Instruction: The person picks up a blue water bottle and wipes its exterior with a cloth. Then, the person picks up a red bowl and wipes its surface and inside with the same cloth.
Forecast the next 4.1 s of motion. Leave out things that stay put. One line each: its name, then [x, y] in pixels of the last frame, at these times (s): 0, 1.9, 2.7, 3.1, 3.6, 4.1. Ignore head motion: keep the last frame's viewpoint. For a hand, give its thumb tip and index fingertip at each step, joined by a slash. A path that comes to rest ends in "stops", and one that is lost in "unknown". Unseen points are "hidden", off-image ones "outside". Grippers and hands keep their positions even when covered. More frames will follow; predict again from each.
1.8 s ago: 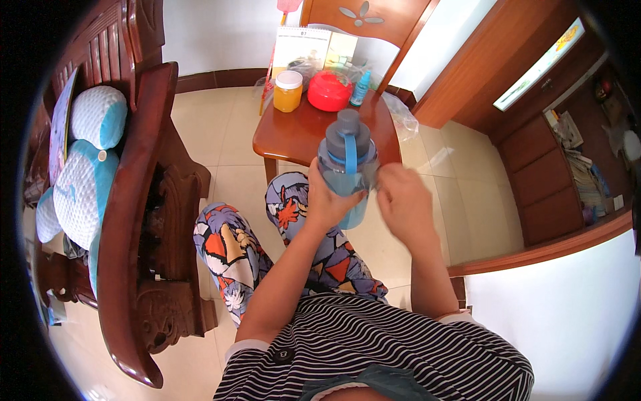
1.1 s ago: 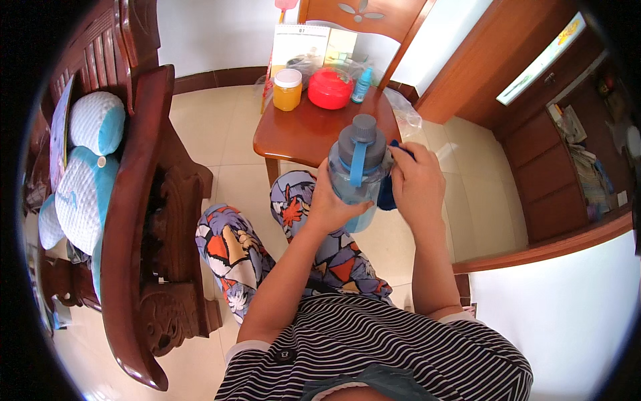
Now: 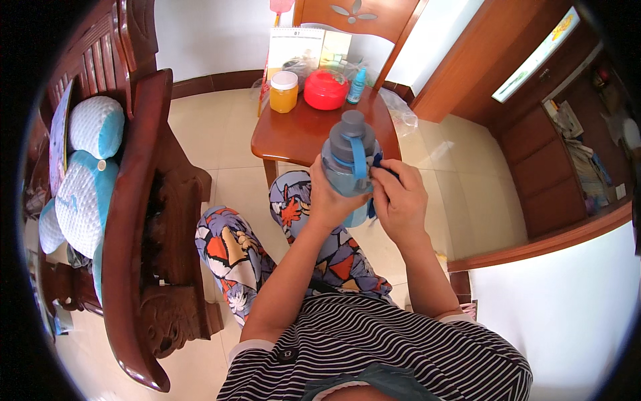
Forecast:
blue water bottle with gray lid: [349, 168] [348, 171] [353, 172] [359, 181] [350, 178] [349, 175]
gray and blue cloth: [375, 182] [373, 194] [367, 205] [388, 198] [383, 187] [384, 187]
left hand: [369, 195]/[327, 148] [368, 190]/[327, 149] [367, 183]/[330, 151] [351, 176]/[339, 147] [351, 192]/[330, 153] [365, 199]/[330, 151]
right hand: [379, 180]/[379, 169] [380, 171]/[382, 162] [373, 187]/[373, 180] [394, 179]/[396, 171] [384, 173]/[385, 161] [387, 168]/[386, 152]

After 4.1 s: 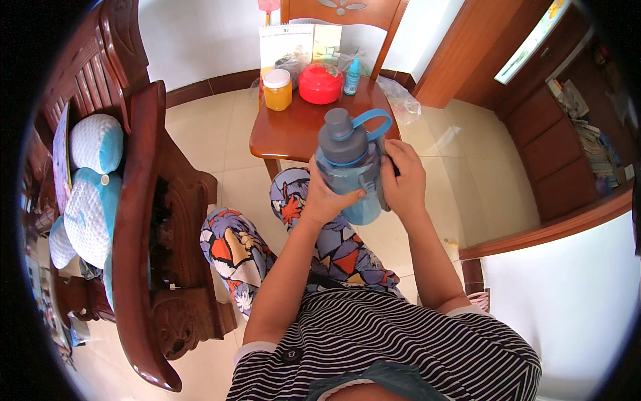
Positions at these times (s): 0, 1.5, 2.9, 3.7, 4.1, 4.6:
blue water bottle with gray lid: [349, 168] [376, 139] [357, 168] [360, 172] [355, 167] [355, 168]
gray and blue cloth: [384, 178] [399, 178] [378, 206] [388, 181] [375, 203] [388, 180]
left hand: [366, 192]/[328, 146] [367, 180]/[347, 150] [373, 187]/[329, 150] [373, 192]/[334, 154] [371, 185]/[325, 150] [366, 189]/[329, 152]
right hand: [386, 159]/[383, 142] [342, 176]/[339, 161] [390, 168]/[389, 154] [393, 163]/[391, 150] [384, 173]/[383, 163] [393, 155]/[391, 145]

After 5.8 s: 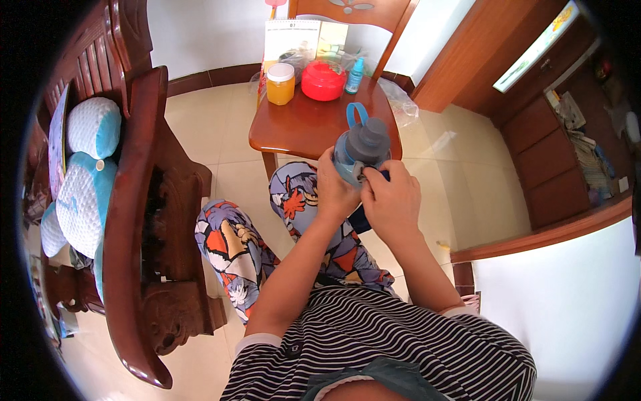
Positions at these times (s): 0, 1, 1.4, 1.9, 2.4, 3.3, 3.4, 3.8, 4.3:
blue water bottle with gray lid: [359, 160] [372, 150] [359, 165] [359, 164] [356, 160] [359, 165] [360, 166] [373, 155] [369, 143]
gray and blue cloth: [361, 198] [344, 165] [368, 206] [357, 206] [362, 191] [380, 201] [385, 196] [333, 180] [399, 180]
left hand: [358, 171]/[336, 147] [367, 178]/[342, 151] [371, 178]/[335, 149] [367, 181]/[334, 147] [374, 181]/[333, 147] [374, 187]/[336, 147] [374, 186]/[336, 147] [366, 182]/[340, 151] [367, 180]/[342, 149]
right hand: [364, 184]/[364, 171] [348, 181]/[352, 164] [375, 187]/[375, 172] [363, 192]/[358, 179] [369, 185]/[366, 170] [393, 169]/[392, 157] [393, 170]/[392, 159] [344, 188]/[343, 176] [348, 177]/[349, 171]

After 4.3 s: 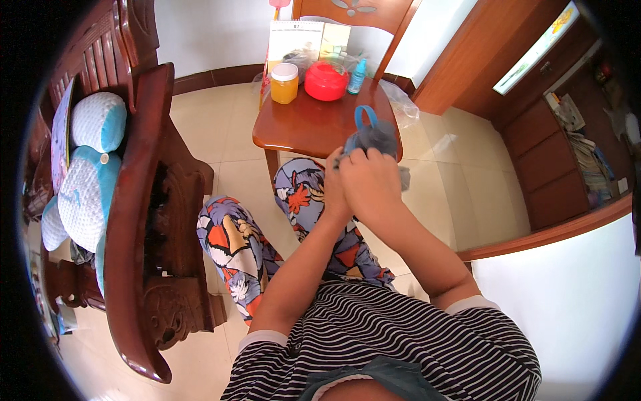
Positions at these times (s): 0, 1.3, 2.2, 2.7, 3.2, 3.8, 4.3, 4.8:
blue water bottle with gray lid: [373, 142] [311, 193] [310, 184] [300, 167] [278, 196] [278, 198] [298, 173] [288, 198]
gray and blue cloth: [403, 177] [352, 171] [347, 147] [329, 175] [293, 126] [288, 133] [307, 207] [302, 132]
left hand: [371, 178]/[347, 147] [262, 191]/[244, 161] [249, 199]/[233, 193] [269, 259]/[236, 231] [263, 259]/[230, 230] [267, 258]/[232, 228] [265, 261]/[239, 227] [268, 256]/[239, 225]
right hand: [353, 174]/[353, 169] [358, 175]/[359, 167] [351, 157]/[353, 147] [266, 222]/[261, 212] [297, 137]/[297, 131] [295, 141]/[298, 136] [237, 240]/[237, 231] [307, 141]/[310, 138]

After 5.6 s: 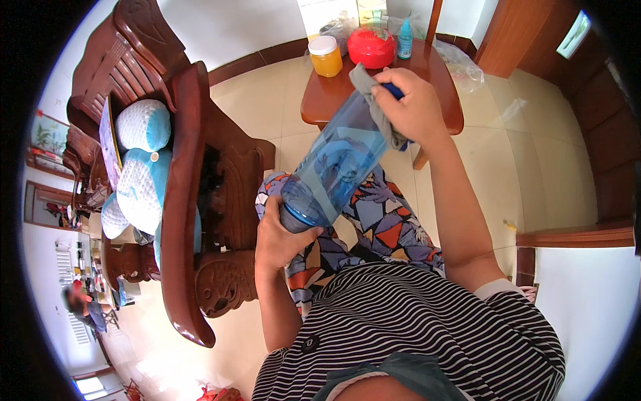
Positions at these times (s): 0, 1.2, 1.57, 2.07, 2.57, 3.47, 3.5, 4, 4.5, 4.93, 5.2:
blue water bottle with gray lid: [339, 160] [325, 190] [333, 143] [320, 179] [341, 146] [355, 128] [345, 123] [300, 187] [316, 175] [350, 118] [309, 202]
gray and blue cloth: [380, 105] [363, 141] [365, 164] [352, 131] [357, 178] [355, 165] [361, 151] [362, 119] [343, 111] [336, 163] [379, 127]
left hand: [316, 231]/[287, 202] [303, 245]/[261, 212] [313, 246]/[276, 211] [315, 240]/[271, 197] [320, 245]/[278, 203] [314, 241]/[279, 202] [314, 241]/[276, 200] [304, 230]/[272, 194] [308, 233]/[271, 193] [298, 241]/[289, 210] [319, 241]/[278, 195]
right hand: [372, 93]/[375, 85] [354, 109]/[357, 103] [292, 204]/[294, 195] [342, 113]/[347, 108] [289, 216]/[291, 208] [296, 207]/[293, 198] [304, 191]/[301, 182] [309, 173]/[307, 159] [335, 110]/[338, 104] [268, 236]/[269, 225] [307, 157]/[311, 151]

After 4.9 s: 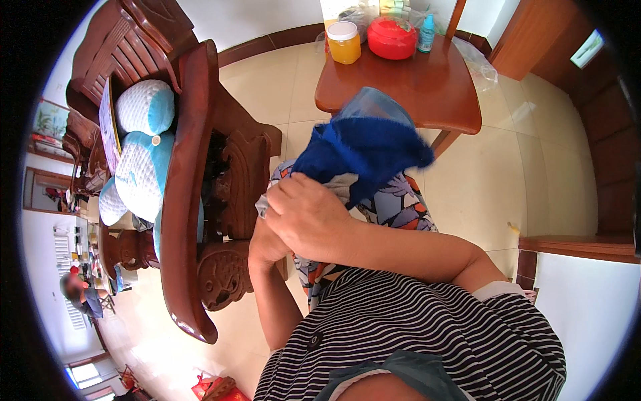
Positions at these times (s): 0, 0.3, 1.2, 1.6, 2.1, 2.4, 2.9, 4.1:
blue water bottle with gray lid: [371, 108] [322, 193] [326, 178] [313, 198] [390, 104] [320, 207] [390, 106] [390, 109]
gray and blue cloth: [356, 154] [405, 121] [376, 132] [389, 119] [373, 152] [382, 144] [375, 149] [371, 148]
left hand: [310, 233]/[300, 200] [331, 234]/[290, 184] [332, 236]/[295, 180] [333, 234]/[295, 180] [335, 240]/[305, 180] [339, 236]/[309, 181] [339, 239]/[307, 180] [338, 238]/[304, 184]
right hand: [280, 227]/[281, 216] [327, 146]/[331, 139] [358, 195]/[351, 190] [320, 175]/[320, 169] [323, 228]/[316, 218] [325, 205]/[317, 195] [331, 225]/[322, 220] [295, 185]/[297, 178]

